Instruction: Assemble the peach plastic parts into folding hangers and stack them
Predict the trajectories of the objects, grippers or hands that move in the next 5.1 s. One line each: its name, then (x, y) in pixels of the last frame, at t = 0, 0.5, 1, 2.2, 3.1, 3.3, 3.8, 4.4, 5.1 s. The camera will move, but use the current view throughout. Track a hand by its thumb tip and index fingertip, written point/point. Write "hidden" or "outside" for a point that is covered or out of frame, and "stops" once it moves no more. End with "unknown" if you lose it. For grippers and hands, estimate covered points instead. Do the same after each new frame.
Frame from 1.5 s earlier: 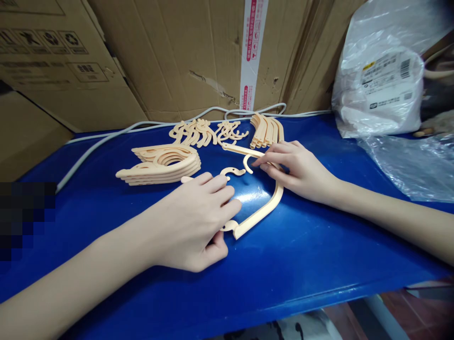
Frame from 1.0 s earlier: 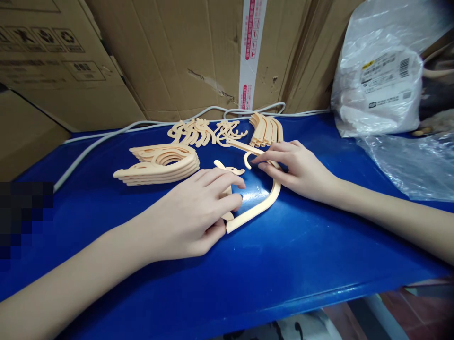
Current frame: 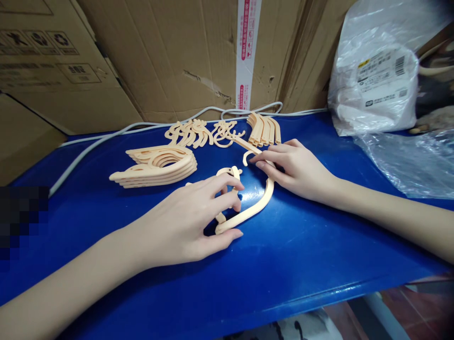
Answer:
peach plastic folding hanger: (254, 189) (252, 189) (252, 189) (242, 190) (251, 206) (253, 207) (255, 225) (244, 225) (212, 191)
small curved peach hanger clip: (223, 173) (223, 173) (223, 173) (223, 173) (219, 178) (235, 181) (241, 166) (276, 160) (256, 188)
left hand: (235, 226)/(236, 217) (229, 215)/(244, 211) (226, 211)/(246, 212) (225, 194)/(226, 192) (240, 225)/(248, 220) (240, 228)/(252, 222) (224, 222)/(238, 234) (239, 216)/(222, 208) (207, 178)/(206, 182)
right hand: (259, 165)/(251, 165) (260, 165)/(250, 164) (259, 166)/(250, 164) (257, 187)/(242, 187) (249, 189)/(236, 185) (251, 179)/(250, 178) (256, 162)/(262, 165) (266, 145)/(262, 157) (257, 190)/(255, 195)

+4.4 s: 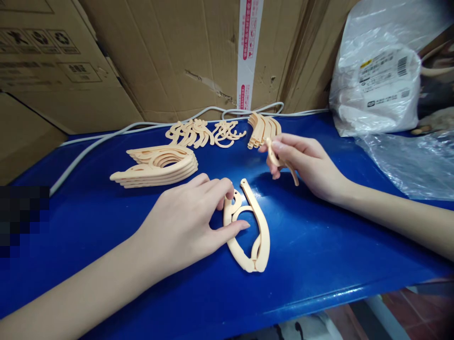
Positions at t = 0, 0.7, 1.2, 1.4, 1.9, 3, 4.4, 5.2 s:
peach plastic folding hanger: (247, 227) (213, 191) (212, 193) (213, 194) (221, 197) (227, 186) (229, 188) (231, 190)
small curved peach hanger clip: (279, 161) (258, 189) (260, 192) (260, 182) (257, 170) (262, 178) (261, 193) (266, 195)
left hand: (241, 217)/(224, 209) (209, 178)/(207, 182) (208, 178)/(202, 182) (206, 178)/(202, 182) (238, 214)/(235, 211) (234, 194)/(236, 194) (236, 202)/(242, 196) (237, 203)/(245, 195)
right hand: (269, 146)/(264, 158) (260, 191)/(257, 196) (259, 188)/(258, 198) (260, 178)/(258, 189) (259, 173)/(246, 175) (253, 190)/(248, 186) (256, 195)/(253, 187) (256, 197)/(255, 194)

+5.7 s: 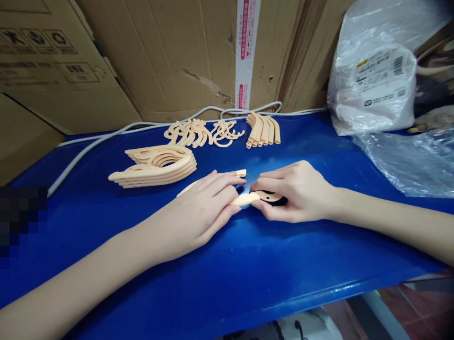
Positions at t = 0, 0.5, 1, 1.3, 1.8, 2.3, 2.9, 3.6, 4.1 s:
peach plastic folding hanger: (231, 193) (226, 206) (227, 201) (227, 201) (226, 208) (229, 216) (227, 207) (227, 197) (229, 196)
small curved peach hanger clip: (268, 196) (283, 213) (281, 198) (266, 183) (252, 207) (253, 232) (248, 210) (244, 192) (242, 195)
left hand: (238, 206)/(241, 205) (224, 200)/(236, 187) (225, 192)/(236, 171) (225, 192)/(237, 172) (227, 192)/(237, 174) (228, 192)/(236, 176) (230, 195)/(237, 179) (231, 192)/(236, 171) (212, 187)/(235, 177)
right hand: (254, 203)/(255, 199) (264, 251)/(288, 215) (260, 217)/(268, 197) (254, 195)/(267, 180) (258, 238)/(258, 200) (271, 314)/(266, 236) (258, 233)/(249, 224) (258, 199)/(245, 198) (258, 189)/(245, 185)

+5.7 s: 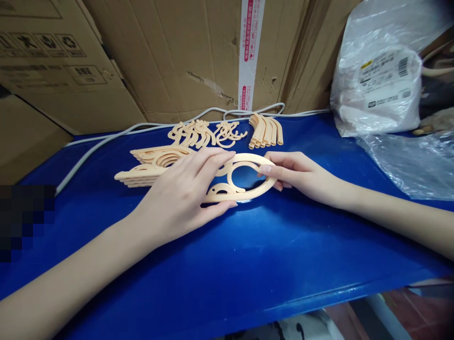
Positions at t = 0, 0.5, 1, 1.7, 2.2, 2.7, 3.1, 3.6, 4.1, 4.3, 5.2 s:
peach plastic folding hanger: (237, 178) (238, 179) (203, 143) (155, 155) stops
small curved peach hanger clip: (224, 189) (224, 189) (188, 157) (139, 163) stops
left hand: (232, 199)/(235, 159) (234, 202)/(237, 156) (205, 170)/(198, 119) (153, 167)/(150, 135) (150, 170)/(151, 137) unknown
right hand: (256, 168)/(271, 183) (258, 169)/(270, 183) (262, 166)/(254, 171) (253, 200)/(239, 175) (254, 200)/(240, 174) unknown

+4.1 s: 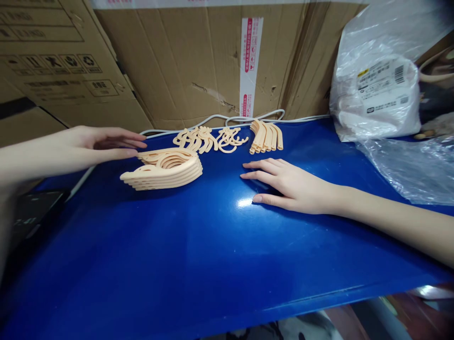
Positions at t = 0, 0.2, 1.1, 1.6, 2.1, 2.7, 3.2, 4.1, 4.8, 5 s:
left hand: (142, 152)/(144, 143) (142, 159)/(143, 149) (148, 161)/(149, 151) (152, 159)/(151, 154) (155, 159)/(151, 152) (132, 126)/(134, 126) (173, 135)/(176, 127) (237, 192)/(235, 172) (232, 192)/(234, 172) unknown
right hand: (253, 202)/(241, 179) (253, 202)/(241, 179) (254, 202)/(242, 179) (254, 202)/(242, 179) (254, 202)/(242, 179) (254, 202)/(242, 179) (253, 202)/(242, 179) (251, 200)/(241, 173) (271, 140)/(265, 129) (275, 139)/(268, 135)

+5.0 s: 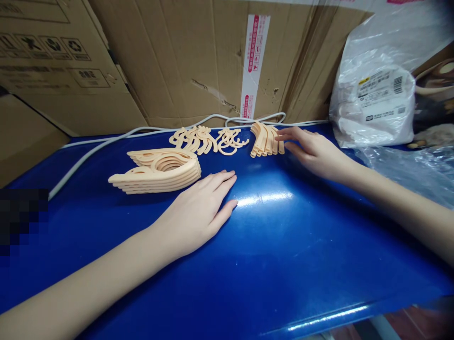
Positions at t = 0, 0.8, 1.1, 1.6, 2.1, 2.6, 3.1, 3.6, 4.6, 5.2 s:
pair of peach hanger arms: (277, 140) (286, 140) (302, 159) (258, 204) (254, 202) (252, 203) (249, 201) (251, 197) stops
peach plastic hanger hook: (230, 146) (230, 146) (230, 146) (230, 146) (230, 146) (230, 146) (230, 146) (230, 146) (226, 149) (255, 177)
right hand: (283, 144)/(274, 139) (289, 150)/(289, 150) (302, 165)/(304, 165) (279, 220)/(275, 218) (276, 211)/(264, 204) (274, 211)/(261, 205) (270, 208)/(258, 202) (244, 142)/(242, 145) (226, 148)/(225, 152) (259, 181)/(263, 187)

